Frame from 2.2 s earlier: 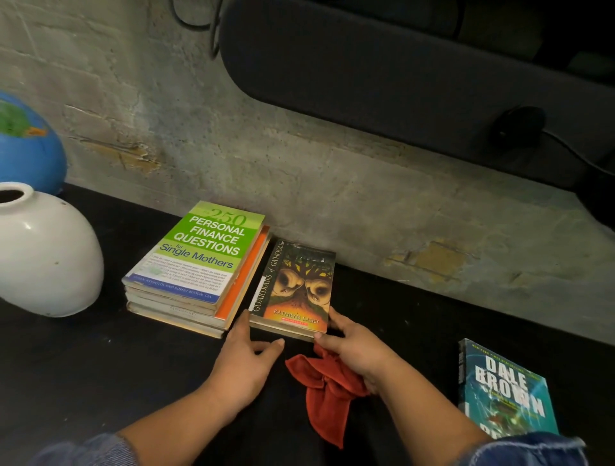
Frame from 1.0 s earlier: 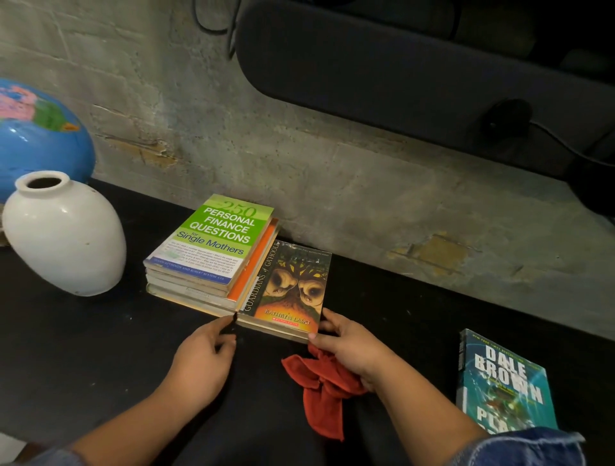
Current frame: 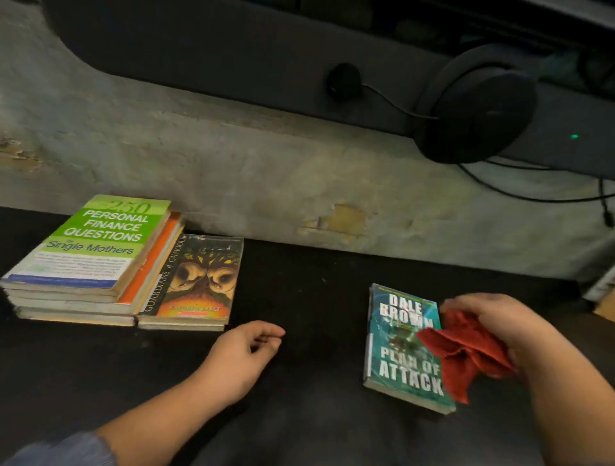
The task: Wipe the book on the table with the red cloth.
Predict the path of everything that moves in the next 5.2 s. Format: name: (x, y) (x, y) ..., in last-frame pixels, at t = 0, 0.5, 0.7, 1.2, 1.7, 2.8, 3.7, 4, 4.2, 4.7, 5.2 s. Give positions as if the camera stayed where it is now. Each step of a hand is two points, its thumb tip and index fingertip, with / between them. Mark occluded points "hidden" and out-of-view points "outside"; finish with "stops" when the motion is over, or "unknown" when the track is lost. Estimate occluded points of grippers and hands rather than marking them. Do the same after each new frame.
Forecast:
red cloth: (465, 351) (465, 416) (430, 414) (364, 370) (329, 373) (326, 371) (317, 375) (319, 378) (324, 378) (323, 378) (334, 348)
teal Dale Brown paperback book: (408, 346) (387, 340) (357, 338) (295, 354) stops
left hand: (279, 341)/(288, 333) (342, 366)/(335, 337) (311, 362)/(310, 342) (247, 391)/(248, 342) (256, 393)/(257, 339) (256, 391)/(256, 338) (255, 390)/(255, 337) stops
right hand: (444, 312)/(444, 319) (437, 373)/(422, 365) (393, 369)/(382, 359) (348, 322)/(349, 325) (314, 363)/(306, 349) (309, 362)/(300, 345) (303, 373)/(291, 365) (308, 381)/(295, 373) (312, 377)/(299, 371) (312, 378)/(299, 370) (318, 333)/(306, 328)

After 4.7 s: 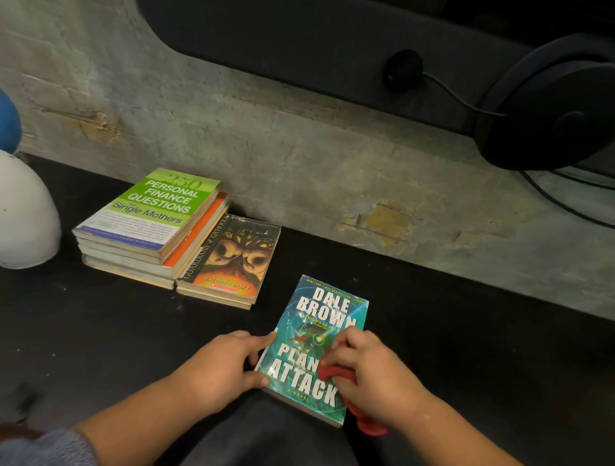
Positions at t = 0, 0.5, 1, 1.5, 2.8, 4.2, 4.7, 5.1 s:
red cloth: (339, 375) (354, 348) (371, 355) (362, 342) (351, 335) (337, 350) (335, 341) (329, 342)
right hand: (327, 372)/(315, 362) (341, 329)/(329, 322) (348, 322)/(336, 317) (344, 313)/(333, 307) (337, 305)/(325, 300) (320, 322)/(310, 312) (320, 312)/(311, 302) (313, 310)/(302, 299)

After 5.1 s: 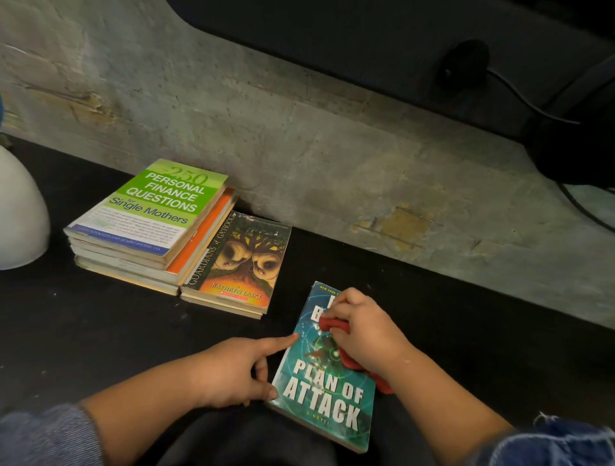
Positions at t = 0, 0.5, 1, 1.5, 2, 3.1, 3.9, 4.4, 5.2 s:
red cloth: (347, 357) (333, 313) (333, 331) (339, 354) (348, 362) (357, 380) (351, 400) (336, 381) (336, 369)
right hand: (329, 322)/(317, 309) (327, 308)/(319, 293) (319, 302)/(309, 290) (318, 327)/(302, 319) (329, 336)/(313, 325) (336, 354)/(323, 345) (322, 370)/(312, 361) (313, 343)/(303, 335) (312, 335)/(300, 328)

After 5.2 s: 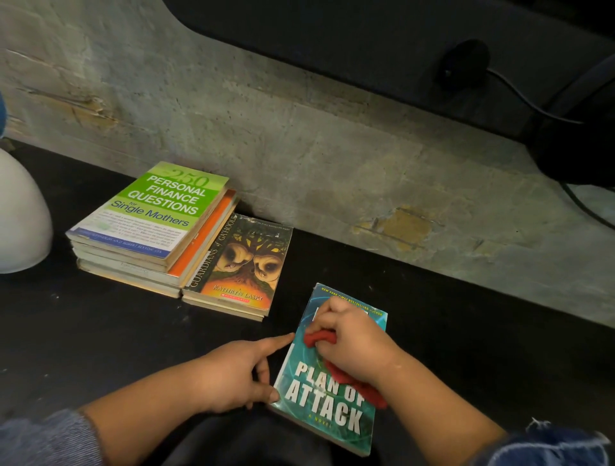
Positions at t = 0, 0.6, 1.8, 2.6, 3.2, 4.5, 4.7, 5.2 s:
red cloth: (338, 372) (339, 303) (346, 393) (340, 389) (361, 401) (360, 409) (350, 398) (319, 379)
right hand: (314, 338)/(302, 330) (334, 302)/(334, 288) (329, 378)/(313, 368) (327, 396)/(313, 376) (353, 406)/(334, 394) (351, 413)/(332, 399) (341, 401)/(324, 386) (313, 384)/(297, 373)

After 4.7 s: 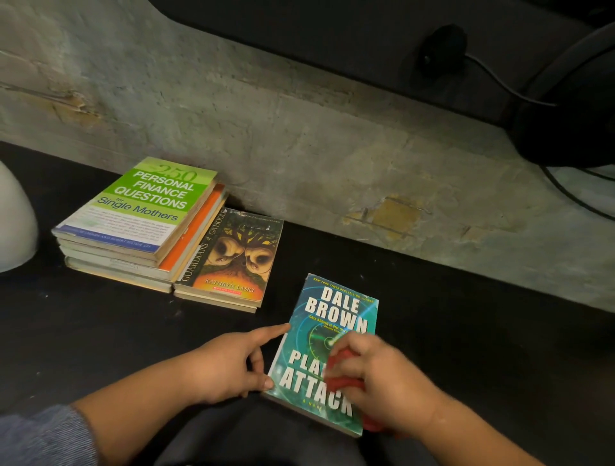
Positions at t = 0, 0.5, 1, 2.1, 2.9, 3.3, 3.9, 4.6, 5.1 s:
red cloth: (343, 382) (313, 366) (284, 370) (339, 287) (350, 344) (335, 377) (391, 409) (377, 401) (395, 423)
teal Dale Brown paperback book: (322, 351) (322, 349) (326, 336) (325, 351) stops
left hand: (273, 382)/(292, 319) (274, 381)/(293, 319) (274, 392)/(283, 319) (276, 383)/(294, 317) (276, 384)/(294, 319) (275, 385)/(294, 320) (275, 385)/(294, 321) (274, 386)/(294, 319) (273, 364)/(279, 351)
right hand: (334, 386)/(317, 372) (306, 370)/(291, 361) (283, 381)/(264, 371) (333, 286)/(328, 273) (342, 338)/(330, 327) (325, 384)/(312, 370) (376, 395)/(357, 385) (358, 383)/(345, 372) (365, 366)/(370, 375)

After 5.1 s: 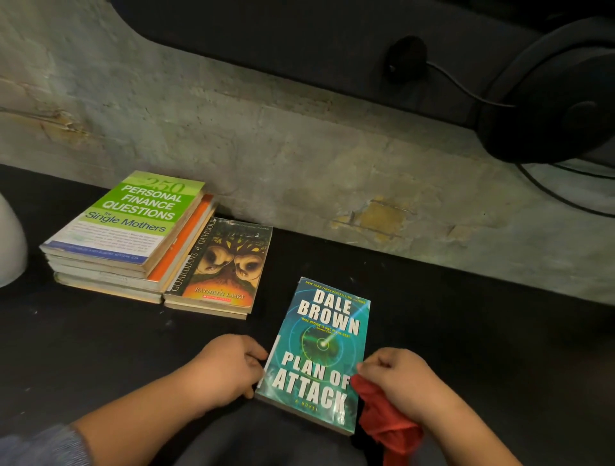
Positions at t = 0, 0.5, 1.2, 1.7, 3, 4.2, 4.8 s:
red cloth: (386, 422) (378, 417) (280, 330) (284, 335) (279, 355) (153, 382) (79, 370)
teal Dale Brown paperback book: (316, 351) (315, 347) (236, 246) (241, 247) (225, 256) stops
left hand: (263, 369)/(270, 356) (278, 362)/(280, 357) (184, 297)/(189, 276) (201, 283)/(200, 248) (173, 310)/(170, 262) outside outside
right hand: (355, 367)/(360, 375) (346, 368)/(351, 375) (258, 289)/(264, 268) (253, 297)/(264, 256) (242, 318)/(261, 264) (103, 337)/(100, 342) (34, 321)/(30, 326)

